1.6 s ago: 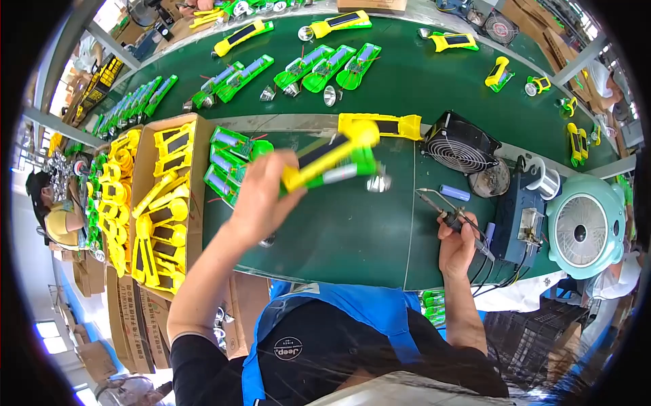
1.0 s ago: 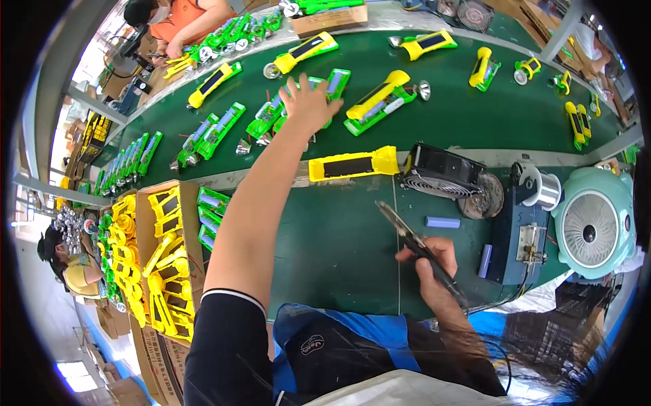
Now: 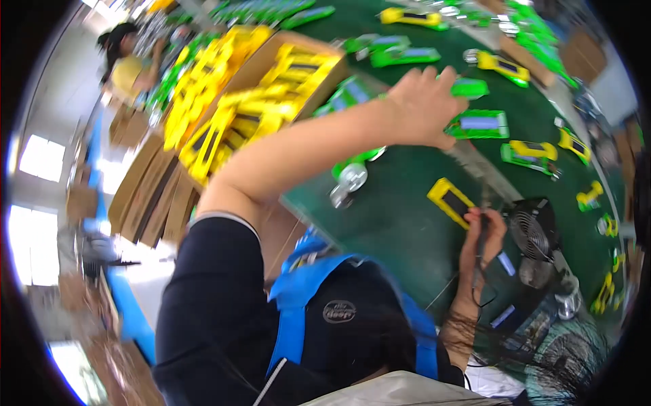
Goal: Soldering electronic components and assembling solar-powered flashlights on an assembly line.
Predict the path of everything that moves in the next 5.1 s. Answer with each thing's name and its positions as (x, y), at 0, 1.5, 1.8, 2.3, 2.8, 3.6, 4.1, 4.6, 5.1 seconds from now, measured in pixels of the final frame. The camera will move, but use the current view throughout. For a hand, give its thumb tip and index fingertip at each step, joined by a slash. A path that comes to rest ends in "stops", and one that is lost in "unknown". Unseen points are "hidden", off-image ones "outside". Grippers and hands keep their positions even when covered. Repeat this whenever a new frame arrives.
soldering iron: (482, 231) (482, 225) (477, 222) (478, 224) (542, 323) (468, 287) stops
green flashlight housing with battery: (463, 89) (463, 89) (468, 89) (395, 197) (434, 232) (425, 232) stops
left hand: (445, 138)/(452, 106) (178, 137)/(167, 120) (458, 96)/(460, 71) (395, 212)/(417, 184) (410, 228)/(435, 220) (427, 236)/(431, 234) stops
right hand: (474, 217)/(487, 209) (473, 219)/(486, 209) (466, 220)/(481, 216) (470, 217)/(482, 209) (530, 327)/(547, 328) (471, 287)/(472, 283) (463, 286)/(467, 284) (465, 290)/(470, 286) (468, 289)/(473, 285)

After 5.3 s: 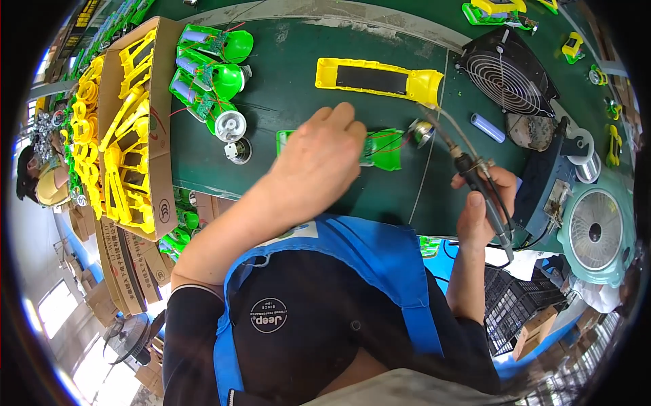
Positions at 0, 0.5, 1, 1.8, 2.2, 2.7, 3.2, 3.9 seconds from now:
soldering iron: (473, 178) (452, 94) (438, 133) (455, 143) (440, 137) (442, 137) (449, 148) (453, 140)
yellow solar panel cover: (378, 80) (372, 84) (379, 122) (381, 118) stops
green flashlight housing with battery: (344, 147) (321, 162) (324, 154) stops
left hand: (347, 150)/(348, 144) (398, 159)/(404, 157) (339, 106)/(342, 102) (338, 107)/(338, 104) (343, 104)/(339, 105) (341, 101)/(338, 103) (342, 112)/(337, 113) (342, 104)/(337, 104)
right hand: (474, 193)/(484, 171) (435, 90)/(448, 70) (430, 142)/(442, 121) (454, 140)/(456, 131) (432, 127)/(431, 126) (434, 130)/(435, 126) (440, 138)/(441, 136) (445, 132)/(444, 128)

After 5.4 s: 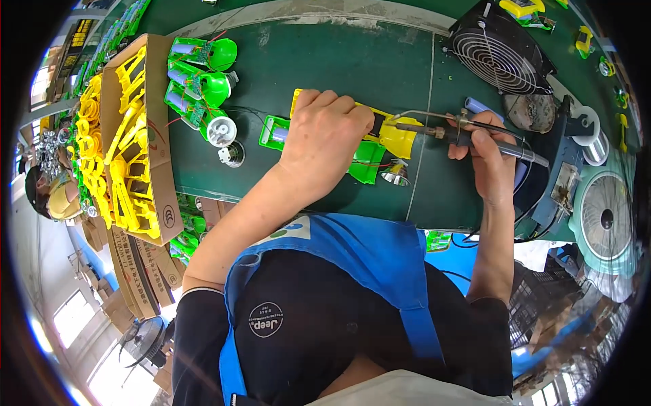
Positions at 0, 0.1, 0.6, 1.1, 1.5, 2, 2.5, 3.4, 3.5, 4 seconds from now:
soldering iron: (468, 139) (466, 140) (461, 143) (472, 147) (424, 140) (449, 142) (439, 135) (445, 155) (445, 155) (446, 161)
yellow solar panel cover: (361, 120) (363, 120) (360, 122) (361, 121) (351, 118) (353, 116) (350, 127) (351, 120) stops
green flashlight housing with battery: (323, 148) (323, 148) (323, 148) (323, 148) (323, 148) (323, 148) (328, 156) (341, 164) stops
left hand: (361, 125)/(360, 125) (362, 123)/(360, 124) (359, 120)/(356, 124) (359, 123)/(355, 123) (361, 124)/(359, 125) (268, 118)/(254, 113) (307, 163)/(309, 156) (321, 167)/(322, 159) (325, 170)/(327, 164) (329, 172)/(328, 167)
right hand: (476, 130)/(465, 126) (462, 132)/(458, 128) (448, 138)/(451, 130) (476, 154)/(480, 136) (419, 145)/(429, 127) (439, 139)/(446, 122) (437, 139)/(442, 124) (457, 150)/(447, 139) (455, 151)/(446, 140) (453, 156)/(446, 145)

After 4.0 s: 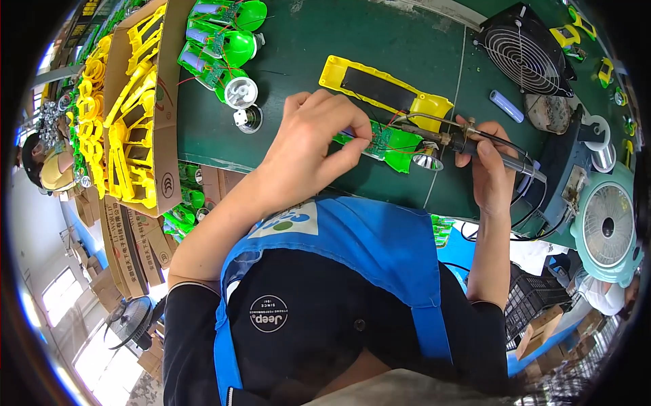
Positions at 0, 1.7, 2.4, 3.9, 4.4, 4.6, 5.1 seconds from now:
soldering iron: (470, 147) (471, 165) (500, 152) (492, 151) (497, 140) (498, 141) (493, 133)
yellow solar panel cover: (384, 92) (384, 92) (386, 101) outside stops
green flashlight housing with battery: (371, 140) (372, 141) outside stops
pair of green flashlight housings: hidden hidden hidden outside outside outside (208, 117)
left hand: (355, 145)/(355, 138) (365, 144)/(367, 143) (353, 79)/(360, 62) outside outside (238, 11)/outside (201, 99)/(179, 105)
right hand: (478, 143)/(470, 133) (476, 162)/(472, 150) (521, 162)/(508, 144) (510, 157)/(497, 146) (517, 155)/(504, 142) (515, 148)/(506, 145) (508, 143)/(494, 128)

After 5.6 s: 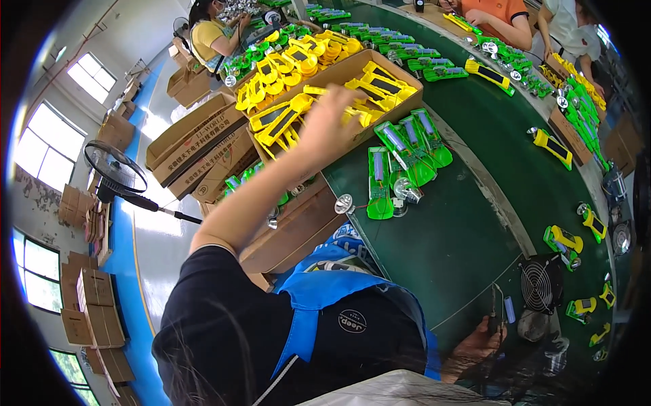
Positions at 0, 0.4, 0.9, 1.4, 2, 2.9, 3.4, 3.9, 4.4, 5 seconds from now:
soldering iron: (495, 323) (506, 323) (499, 332) (502, 327) (496, 347) (502, 346) (487, 289) (500, 283) (504, 262) (476, 358)
bunch of yellow solar panel covers: (379, 87) (379, 87) (379, 92) (371, 73) (483, 226) (490, 227) stops
yellow solar panel cover: hidden hidden hidden hidden hidden (447, 275) (446, 282) (466, 272) (470, 260) (471, 266)
green flashlight housing with battery: (444, 73) (444, 73) (444, 73) (444, 73) (444, 73) (444, 73) (458, 81) (458, 86) (458, 183) (449, 279)
left hand: (361, 121)/(365, 98) (332, 117)/(371, 80) (371, 110)/(398, 81) (371, 88)/(382, 51) (470, 239)/(514, 220) (435, 279)/(464, 282) (458, 88)/(452, 72) (459, 95)/(469, 79) (452, 203)/(478, 165) (444, 274)/(462, 272)
right hand: (496, 331)/(497, 322) (505, 336)/(504, 325) (504, 342)/(501, 332) (504, 340)/(504, 330) (500, 360)/(500, 349) (504, 361)/(507, 347) (492, 303)/(491, 293) (498, 295)/(500, 291) (505, 268)/(508, 263) (478, 365)/(483, 357)

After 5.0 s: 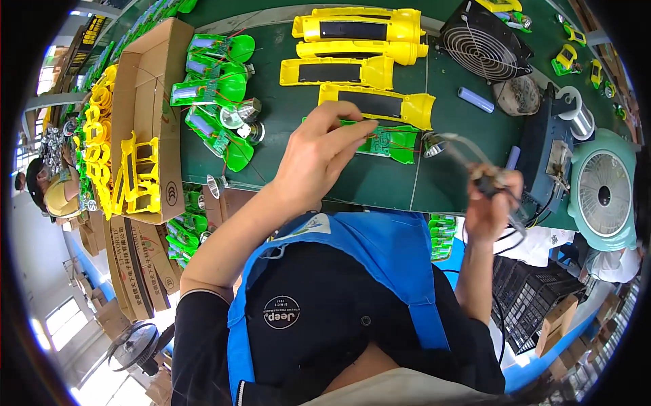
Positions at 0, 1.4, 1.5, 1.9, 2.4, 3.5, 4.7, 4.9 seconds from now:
soldering iron: (488, 185) (445, 181) (446, 182) (441, 182) (449, 181) (495, 150) (437, 135) (436, 136)
yellow solar panel cover: (374, 105) (374, 105) (374, 105) (374, 105) (374, 105) (374, 105) (382, 123) (381, 123)
green flashlight housing with battery: (366, 138) (359, 140) (360, 140) (359, 141) (360, 140) (336, 146) (328, 153) (328, 153)
left hand: (356, 140)/(371, 120) (363, 142)/(362, 138) (362, 142)/(362, 139) (362, 144)/(362, 140) (362, 143)/(362, 140) (404, 148)/(408, 137) (348, 115)/(346, 114) (347, 115)/(345, 113)
right hand: (498, 195)/(495, 175) (448, 181)/(452, 174) (450, 180)/(453, 173) (440, 182)/(445, 176) (452, 181)/(455, 172) (501, 167)/(505, 144) (431, 126)/(431, 124) (429, 129)/(429, 126)

